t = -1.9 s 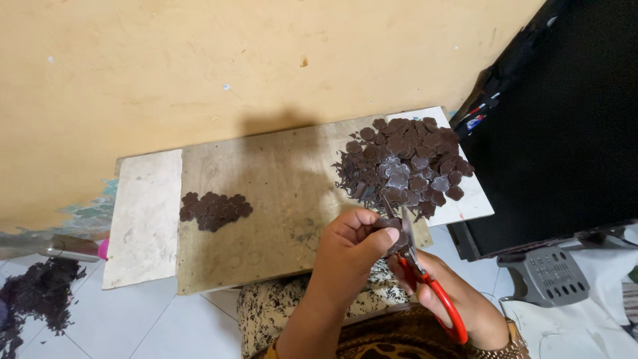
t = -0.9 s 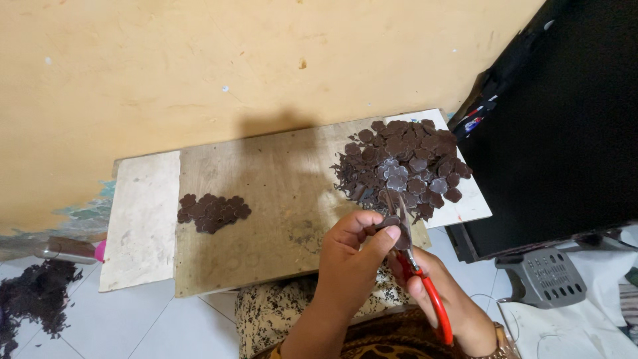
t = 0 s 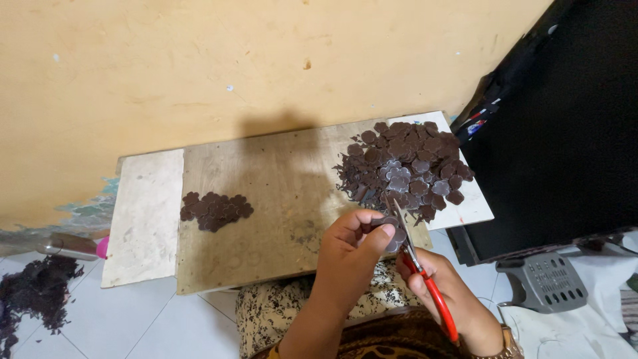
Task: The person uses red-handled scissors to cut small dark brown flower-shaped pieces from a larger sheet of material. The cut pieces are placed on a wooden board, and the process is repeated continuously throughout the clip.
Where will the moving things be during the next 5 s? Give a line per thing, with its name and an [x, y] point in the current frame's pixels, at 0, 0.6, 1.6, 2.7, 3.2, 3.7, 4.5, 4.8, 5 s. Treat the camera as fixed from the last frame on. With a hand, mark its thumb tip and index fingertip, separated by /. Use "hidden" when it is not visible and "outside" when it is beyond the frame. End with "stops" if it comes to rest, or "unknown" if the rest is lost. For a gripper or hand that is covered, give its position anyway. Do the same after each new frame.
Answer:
red-handled scissors: [417, 265] [416, 266] [417, 269] [407, 256] [396, 231] [388, 227] stops
dark brown flower-shaped piece: [391, 230] [386, 229] [376, 228] [373, 211] [366, 188] [351, 187] [359, 183] stops
left hand: [388, 231]/[388, 225] [385, 229]/[388, 224] [388, 227]/[389, 229] [383, 220]/[382, 215] [371, 194]/[371, 178] [357, 192]/[348, 169] [359, 195]/[364, 194] [366, 198]/[372, 201] [363, 198]/[368, 198]
right hand: [413, 274]/[410, 283] [410, 271]/[413, 285] [414, 274]/[410, 283] [404, 263]/[404, 278] [395, 236]/[391, 255] [384, 232]/[389, 250] [382, 233]/[378, 250] stops

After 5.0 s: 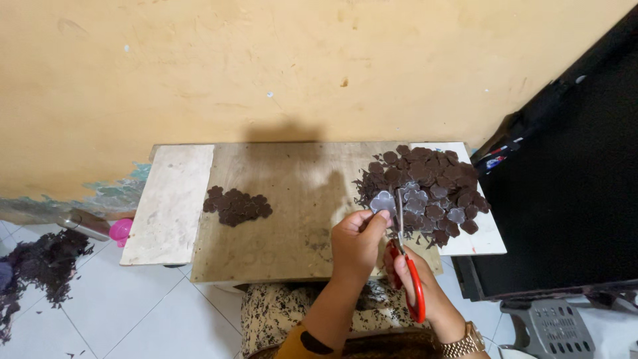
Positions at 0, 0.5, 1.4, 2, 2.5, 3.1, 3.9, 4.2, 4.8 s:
red-handled scissors: [402, 251] [403, 245] [386, 278] [382, 265] [387, 227] [401, 253] [404, 257] [404, 260] [401, 262]
dark brown flower-shaped piece: [383, 204] [387, 194] [373, 231] [370, 250] [376, 181] [384, 203] [380, 209] [378, 211] [375, 216]
left hand: [383, 215]/[388, 217] [387, 207]/[392, 209] [374, 240]/[378, 249] [377, 246]/[375, 255] [376, 195]/[375, 207] [387, 216]/[387, 226] [385, 220]/[383, 231] [384, 223]/[383, 228] [378, 225]/[378, 228]
right hand: [400, 254]/[390, 271] [402, 246]/[393, 266] [375, 275]/[360, 261] [376, 250]/[366, 240] [384, 232]/[371, 246] [403, 255]/[381, 268] [402, 264]/[387, 264] [399, 266]/[392, 274] [396, 269]/[396, 283]

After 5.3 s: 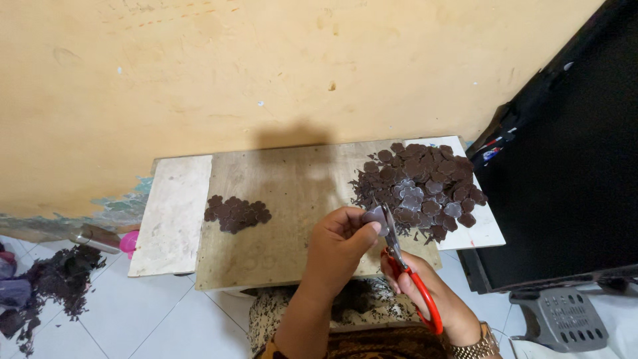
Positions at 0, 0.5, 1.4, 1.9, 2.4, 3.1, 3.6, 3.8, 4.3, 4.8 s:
dark brown flower-shaped piece: [375, 219] [379, 216] [389, 220] [382, 217] [376, 220] [375, 222] [372, 216] [374, 219] [370, 209] [374, 210]
left hand: [376, 227]/[374, 224] [383, 226]/[383, 223] [392, 228]/[386, 233] [382, 218]/[385, 218] [378, 219]/[380, 223] [379, 222]/[380, 229] [380, 226]/[380, 217] [379, 225]/[381, 218] [371, 216]/[367, 204] [378, 218]/[372, 205]
right hand: [403, 271]/[392, 281] [406, 268]/[380, 266] [403, 262]/[382, 262] [401, 257]/[391, 272] [402, 263]/[391, 277] [399, 265]/[394, 279] [403, 256]/[390, 270] [399, 261]/[388, 273] [395, 270]/[386, 279] [400, 270]/[387, 280]

